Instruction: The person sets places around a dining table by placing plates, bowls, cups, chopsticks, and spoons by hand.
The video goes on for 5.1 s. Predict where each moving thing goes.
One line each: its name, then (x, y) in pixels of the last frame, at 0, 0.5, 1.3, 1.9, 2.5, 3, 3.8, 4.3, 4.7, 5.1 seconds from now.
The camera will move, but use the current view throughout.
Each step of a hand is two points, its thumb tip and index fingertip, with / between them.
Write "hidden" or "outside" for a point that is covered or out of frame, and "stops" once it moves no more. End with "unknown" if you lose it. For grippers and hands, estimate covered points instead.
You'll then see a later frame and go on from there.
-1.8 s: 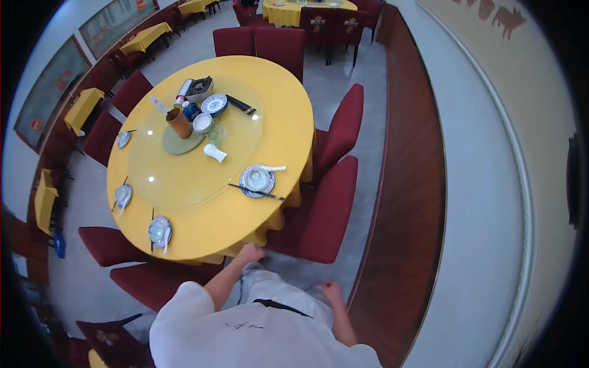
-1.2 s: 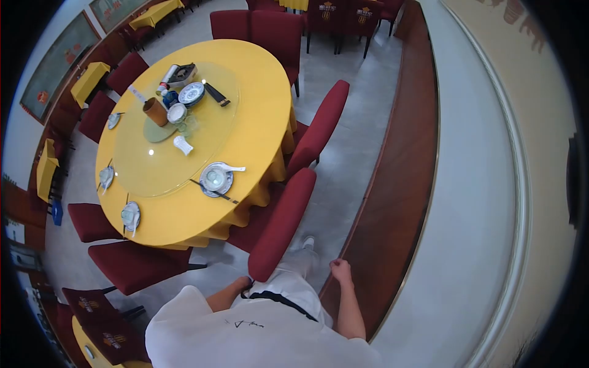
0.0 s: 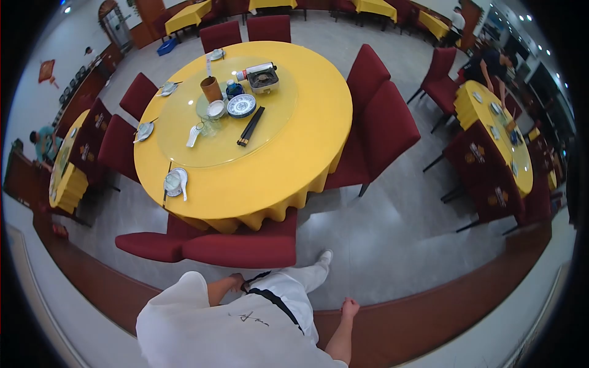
blue-and-white ornate patterned plate: (241, 105) (241, 105) (241, 105) (241, 105) (241, 104) (242, 105) (244, 110) (239, 177) (240, 186) (235, 181)
left hand: (248, 288)/(242, 290) (302, 274)/(299, 279) (292, 193)/(292, 197) (242, 131)/(240, 132) (233, 104)/(226, 105) (236, 106)/(228, 107) (233, 113)/(227, 114) (221, 178)/(217, 177) (220, 184)/(217, 184) (217, 178)/(213, 178)
right hand: (347, 298)/(346, 300) (398, 272)/(399, 272) (331, 147)/(332, 150) (267, 106)/(269, 108) (245, 93)/(244, 90) (244, 91)/(243, 89) (245, 93)/(243, 92) (243, 161)/(242, 160) (245, 172)/(245, 171) (246, 163)/(247, 161)

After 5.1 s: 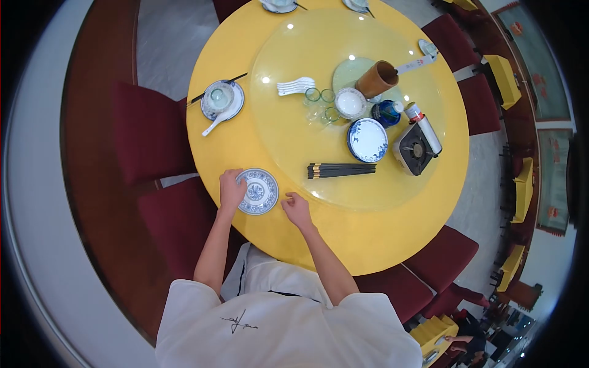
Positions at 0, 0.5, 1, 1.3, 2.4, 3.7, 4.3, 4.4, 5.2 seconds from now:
small white bowl: (351, 102) (351, 102) (352, 104) (354, 103) (253, 197) stops
left hand: (242, 179)/(241, 171) (321, 140)/(322, 135) (353, 94)/(349, 88) (358, 93)/(353, 86) (237, 197)/(240, 190) (294, 187)/(294, 179) (322, 171)/(325, 163) stops
right hand: (282, 201)/(287, 195) (360, 129)/(359, 128) (364, 112)/(365, 111) (365, 109)/(366, 109) (269, 194)/(271, 189) (317, 222)/(319, 219) (348, 243)/(348, 242) (351, 241)/(352, 239) (349, 213)/(346, 210)

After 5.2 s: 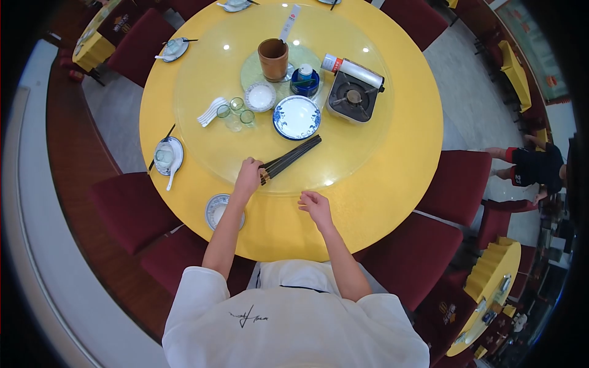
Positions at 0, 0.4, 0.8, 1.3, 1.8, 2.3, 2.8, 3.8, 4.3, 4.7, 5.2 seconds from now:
pair of black chopsticks: (288, 154) (288, 186) (253, 210) (223, 209) (216, 210) (216, 210) (217, 208) (220, 203) (216, 202) stops
left hand: (261, 169)/(262, 165) (259, 207)/(260, 203) (232, 240)/(236, 234) (197, 235)/(200, 232) (192, 231)/(195, 229) (193, 232)/(196, 230) (196, 230)/(200, 229) (207, 230)/(209, 229) (199, 227)/(196, 225) (215, 180)/(219, 178) (234, 155)/(248, 154)
right hand: (304, 195)/(303, 193) (306, 173)/(302, 170) (257, 185)/(253, 190) (221, 190)/(223, 193) (215, 192)/(219, 196) (215, 192)/(222, 196) (215, 191)/(221, 195) (211, 186)/(219, 187) (265, 188)/(269, 186) (248, 136)/(248, 120) (243, 132)/(242, 114)

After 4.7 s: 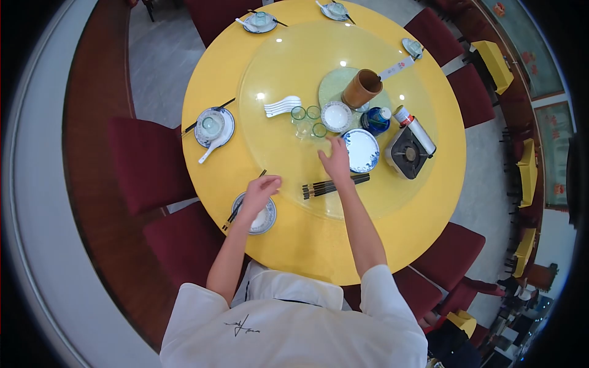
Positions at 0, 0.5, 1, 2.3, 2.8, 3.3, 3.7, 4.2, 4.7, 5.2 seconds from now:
clear green-rimmed glass: (318, 132) (320, 141) (289, 206) (251, 217) stops
white ceramic spoon: hidden hidden hidden hidden hidden (286, 99) (284, 100) (259, 111) (272, 237) (265, 241)
left hand: (278, 181)/(280, 180) (302, 164)/(312, 167) (280, 202)/(279, 198) (255, 226)/(245, 215) (256, 156)/(252, 151) (277, 109)/(278, 101) (277, 106)/(277, 102) (256, 122)/(255, 119) (264, 246)/(263, 237) (253, 235)/(255, 231)
right hand: (322, 152)/(329, 137) (315, 144)/(322, 128) (284, 218)/(290, 198) (257, 225)/(254, 210) (288, 252)/(288, 237) (326, 263)/(325, 259) (322, 259)/(323, 256) (316, 247)/(316, 245) (267, 227)/(269, 223) (263, 235)/(266, 230)

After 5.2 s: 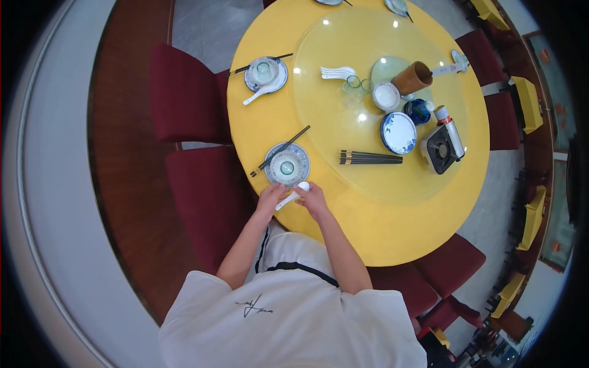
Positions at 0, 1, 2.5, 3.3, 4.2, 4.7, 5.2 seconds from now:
white plate with blue floral rim: (399, 132) (399, 132) (399, 132) (399, 132) (399, 132) (406, 140) (414, 148)
left hand: (283, 185)/(284, 183) (285, 199)/(287, 195) (278, 199)/(275, 197) (339, 188)/(338, 168) (393, 153)/(388, 146) (403, 138)/(401, 136) (412, 142)/(412, 143)
right hand: (295, 187)/(298, 184) (294, 183)/(302, 177) (331, 221)/(335, 217) (368, 217)/(382, 198) (405, 192)/(408, 189) (424, 153)/(429, 151) (429, 165)/(434, 163)

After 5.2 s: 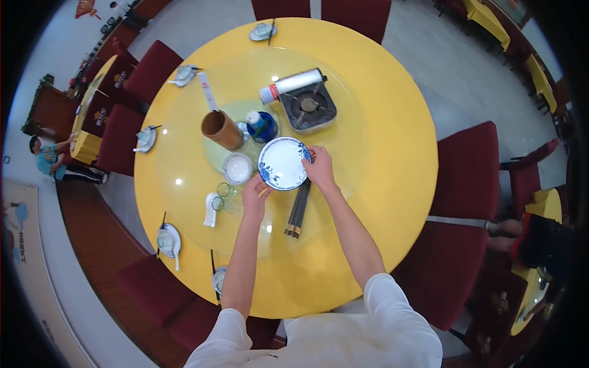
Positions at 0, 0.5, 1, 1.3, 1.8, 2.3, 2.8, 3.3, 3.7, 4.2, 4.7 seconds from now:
white plate with blue floral rim: (284, 163) (366, 239) (355, 234) stops
small white bowl: (237, 167) (237, 167) (237, 167) (237, 167) (237, 167) (237, 167) (238, 165) (240, 165) (241, 165) (246, 165) (351, 231)
left hand: (259, 177)/(264, 175) (346, 241)/(350, 239) (341, 240)/(340, 237) (339, 241)/(340, 236) (300, 248)/(297, 241) (220, 222)/(209, 213) (218, 213)/(210, 206) (219, 176)/(217, 171) (218, 168)/(218, 164) (220, 161)/(223, 161) (336, 225)/(335, 223)
right hand: (305, 160)/(309, 150) (386, 243)/(391, 238) (378, 237)/(382, 231) (376, 238)/(381, 232) (371, 237)/(376, 225) (259, 222)/(259, 211) (237, 185)/(232, 175) (236, 186)/(234, 179) (231, 184)/(231, 180) (238, 186)/(235, 180) (360, 250)/(359, 241)

